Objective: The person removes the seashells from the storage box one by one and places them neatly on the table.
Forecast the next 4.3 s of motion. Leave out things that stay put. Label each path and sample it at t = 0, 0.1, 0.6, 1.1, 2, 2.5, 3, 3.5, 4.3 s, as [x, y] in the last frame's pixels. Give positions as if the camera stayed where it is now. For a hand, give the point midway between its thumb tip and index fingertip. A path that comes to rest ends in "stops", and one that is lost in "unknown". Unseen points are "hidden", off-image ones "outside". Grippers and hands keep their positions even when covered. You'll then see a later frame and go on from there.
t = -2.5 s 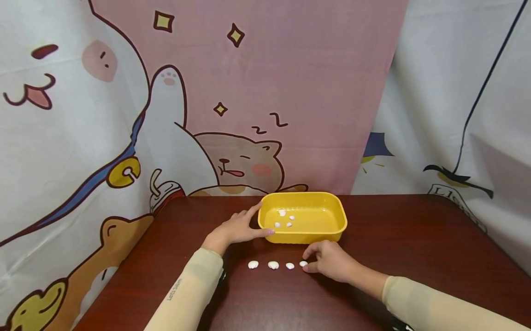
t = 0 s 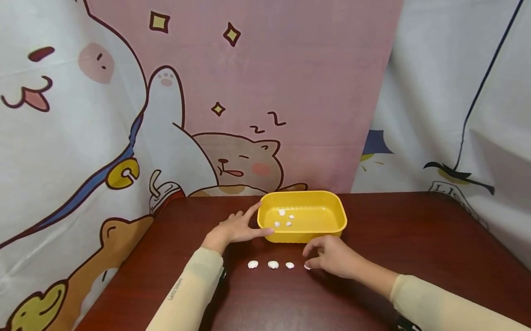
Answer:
larger white seashell: [282, 212] [282, 212] [282, 212] [282, 212] [280, 219] [281, 219] [282, 217] [287, 197] [304, 204]
right hand: [310, 260] [308, 248] [298, 208] [289, 208] [285, 220] [287, 219] [288, 219] [292, 200] [310, 208]

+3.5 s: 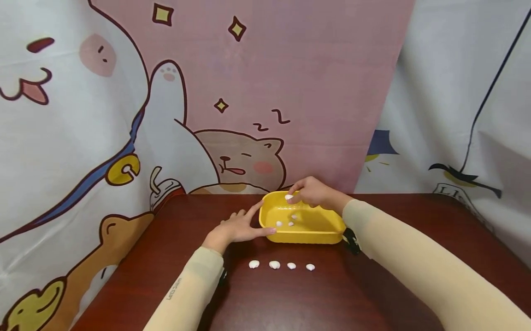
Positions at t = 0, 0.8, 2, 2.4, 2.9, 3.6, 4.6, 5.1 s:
larger white seashell: [290, 197] [308, 204] [334, 267] [336, 268] [337, 268] [332, 268] stops
right hand: [295, 200] [314, 208] [339, 271] [340, 273] [341, 272] [336, 273] [336, 273] [339, 235]

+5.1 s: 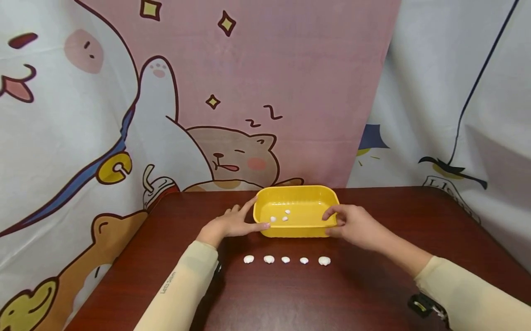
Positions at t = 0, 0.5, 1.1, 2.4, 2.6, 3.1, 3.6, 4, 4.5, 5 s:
small white seashell: [273, 219] [273, 219] [273, 218] [275, 221] [278, 221] [279, 221] [280, 221] [281, 215] [259, 210] [244, 260]
left hand: [268, 210] [276, 205] [281, 218] [281, 223] [284, 223] [284, 223] [285, 223] [287, 219] [264, 214] [249, 264]
right hand: [331, 229] [335, 209] [335, 209] [334, 210] [334, 210] [334, 211] [334, 212] [334, 212] [334, 209] [334, 206]

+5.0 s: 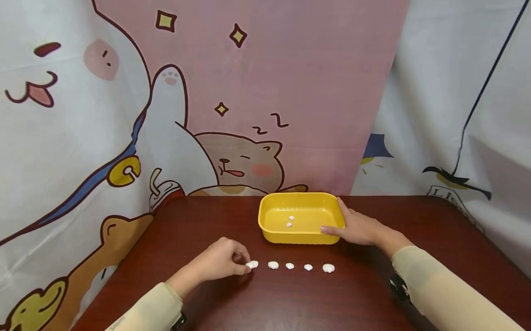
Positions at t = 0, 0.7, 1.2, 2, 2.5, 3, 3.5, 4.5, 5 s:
small white seashell: [249, 265] [252, 286] [260, 289] stops
left hand: [254, 268] [258, 292] [266, 293] [295, 228] [294, 237] [296, 225] [298, 222] stops

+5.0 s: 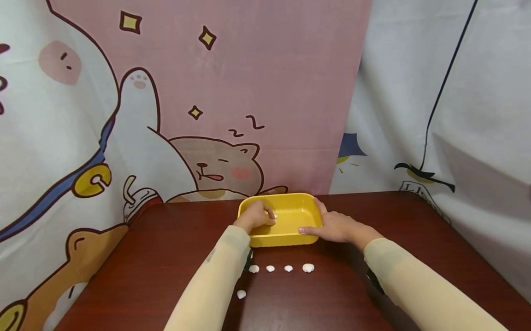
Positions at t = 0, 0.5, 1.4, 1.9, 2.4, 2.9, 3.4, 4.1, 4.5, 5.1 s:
small white seashell: [273, 221] [273, 221] [277, 224] [263, 275] [264, 292] stops
left hand: [279, 223] [279, 225] [283, 228] [270, 280] [270, 297] [277, 289] [283, 221] [281, 215] stops

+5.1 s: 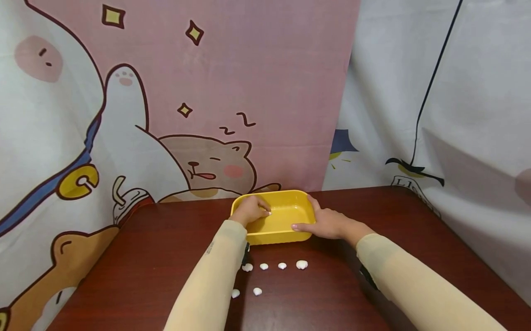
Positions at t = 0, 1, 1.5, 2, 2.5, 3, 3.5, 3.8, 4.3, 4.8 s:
tiny white seashell: [269, 213] [269, 215] [269, 215] [270, 216] [270, 222] stops
left hand: [275, 213] [276, 217] [276, 217] [278, 218] [276, 224] stops

